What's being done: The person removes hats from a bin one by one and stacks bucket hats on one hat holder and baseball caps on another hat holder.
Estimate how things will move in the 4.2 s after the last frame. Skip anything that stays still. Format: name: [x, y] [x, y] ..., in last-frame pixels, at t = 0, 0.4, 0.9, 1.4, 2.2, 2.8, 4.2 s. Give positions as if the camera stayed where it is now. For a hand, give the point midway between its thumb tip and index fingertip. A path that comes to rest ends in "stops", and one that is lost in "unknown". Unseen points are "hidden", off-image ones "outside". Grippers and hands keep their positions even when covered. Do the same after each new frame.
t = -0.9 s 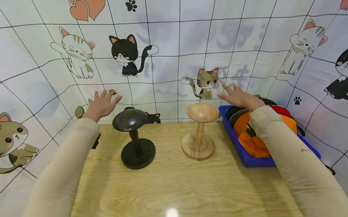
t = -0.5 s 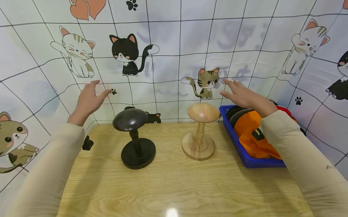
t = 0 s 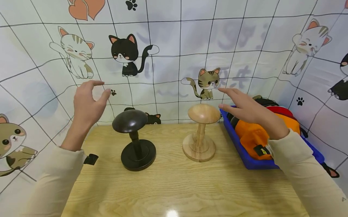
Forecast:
orange bucket hat: [258, 136] [258, 136] [258, 136] [258, 136] [258, 136] [258, 136] [269, 135]
left hand: [108, 86] [133, 99] [171, 118] [198, 132] [226, 144] [240, 147] [247, 148]
right hand: [221, 97] [223, 104] [235, 113] [261, 110] [287, 114] [291, 119] [299, 129]

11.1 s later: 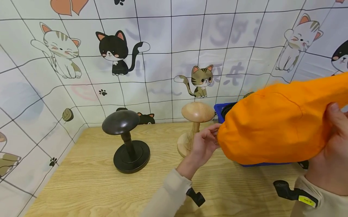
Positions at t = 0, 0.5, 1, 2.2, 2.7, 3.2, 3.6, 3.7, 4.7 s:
orange bucket hat: [263, 122] [265, 121] [231, 117] [205, 110] [203, 111] [201, 114] [199, 116] stops
left hand: [223, 132] [217, 127] [194, 120] [177, 110] [177, 112] [177, 114] [176, 114] stops

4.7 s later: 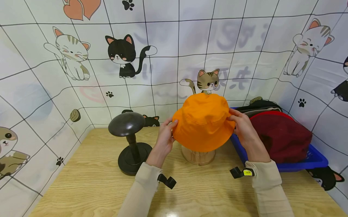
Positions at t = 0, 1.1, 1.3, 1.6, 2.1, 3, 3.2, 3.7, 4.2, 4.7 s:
orange bucket hat: [204, 122] [203, 124] [203, 124] [202, 125] [202, 126] [202, 129] [202, 129] [202, 130] stops
left hand: [180, 119] [179, 120] [179, 120] [179, 120] [180, 121] [181, 124] [180, 124] [180, 125] [180, 126] [181, 128]
right hand: [229, 112] [228, 115] [228, 116] [228, 117] [228, 117] [227, 120] [227, 121] [226, 123] [224, 130] [224, 133]

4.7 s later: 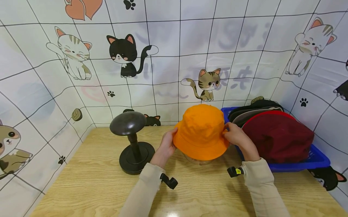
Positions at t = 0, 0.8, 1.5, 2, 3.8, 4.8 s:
left hand: [182, 128] [179, 127] [174, 119] [182, 116] [251, 154] [253, 156]
right hand: [225, 132] [228, 129] [230, 123] [241, 114] unknown

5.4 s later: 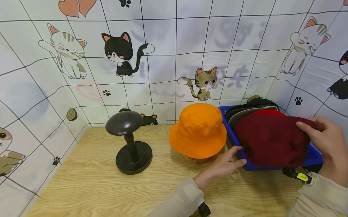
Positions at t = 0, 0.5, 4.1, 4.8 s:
maroon bucket hat: [273, 139] [274, 135] [254, 125] [216, 125]
left hand: [249, 155] [248, 155] [208, 132] [187, 127]
right hand: [302, 123] [304, 109] unknown

